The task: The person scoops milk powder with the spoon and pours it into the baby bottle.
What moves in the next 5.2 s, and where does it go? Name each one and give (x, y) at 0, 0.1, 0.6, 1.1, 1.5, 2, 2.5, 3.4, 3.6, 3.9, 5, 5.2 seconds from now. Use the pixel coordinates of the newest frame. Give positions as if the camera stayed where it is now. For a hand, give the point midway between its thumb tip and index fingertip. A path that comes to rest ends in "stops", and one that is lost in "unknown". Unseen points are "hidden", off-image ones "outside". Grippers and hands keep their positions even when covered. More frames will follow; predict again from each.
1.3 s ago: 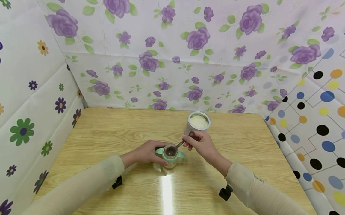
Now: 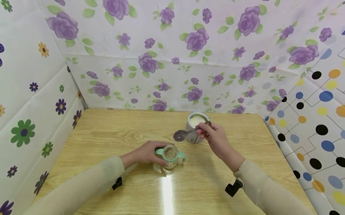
metal spoon: (191, 131) (195, 128) (212, 118) (212, 119) (211, 119) (211, 119) (203, 119) (205, 124) (206, 124) (209, 122) stops
left hand: (169, 153) (169, 152) (170, 131) (184, 120) (190, 121) (193, 121) stops
right hand: (197, 125) (201, 122) (216, 114) (215, 115) (214, 115) (210, 118) (202, 118) (206, 120) (208, 120) (213, 120) stops

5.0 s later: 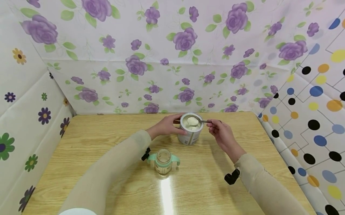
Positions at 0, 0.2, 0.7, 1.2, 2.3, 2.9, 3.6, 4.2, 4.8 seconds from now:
metal spoon: (204, 122) (204, 122) (203, 123) (202, 123) (186, 130) (177, 140) (176, 145) (174, 147) (172, 147)
left hand: (186, 123) (186, 122) (186, 123) (185, 123) (162, 130) (157, 145) (161, 153) (162, 156) unknown
right hand: (207, 120) (207, 120) (207, 120) (207, 120) (191, 125) (182, 134) (181, 138) (178, 140) (174, 140)

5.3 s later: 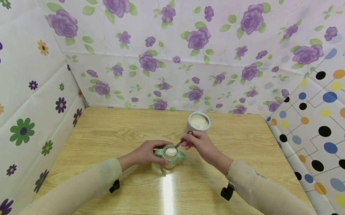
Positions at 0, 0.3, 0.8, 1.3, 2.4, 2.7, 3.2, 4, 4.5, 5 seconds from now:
metal spoon: (179, 144) (178, 144) (178, 145) (178, 145) (179, 147) (179, 146) (179, 143) (185, 139) (197, 129) (212, 120)
right hand: (180, 137) (179, 137) (178, 138) (178, 139) (180, 142) (180, 142) (181, 137) (189, 133) (203, 124) (217, 117)

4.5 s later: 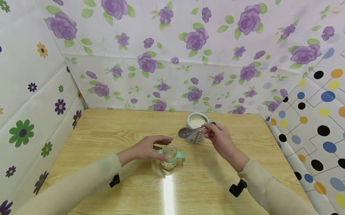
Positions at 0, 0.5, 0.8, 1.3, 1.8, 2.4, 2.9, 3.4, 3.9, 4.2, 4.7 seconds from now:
metal spoon: (196, 130) (211, 120) (213, 118) (211, 121) (211, 120) (210, 121) (208, 125) stops
left hand: (169, 147) (177, 127) (182, 120) (189, 120) (193, 123) stops
right hand: (202, 125) (216, 117) (217, 115) (214, 118) (213, 117) (208, 119) (208, 121) (208, 121) (212, 120) stops

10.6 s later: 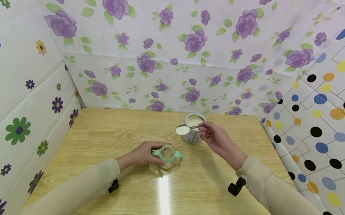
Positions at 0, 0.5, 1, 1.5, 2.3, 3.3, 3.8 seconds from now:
metal spoon: (194, 127) (185, 137) (182, 140) (180, 142) (177, 144) (175, 146) (175, 147)
right hand: (200, 122) (192, 131) (187, 133) (184, 134) (178, 136) (175, 140) (177, 141)

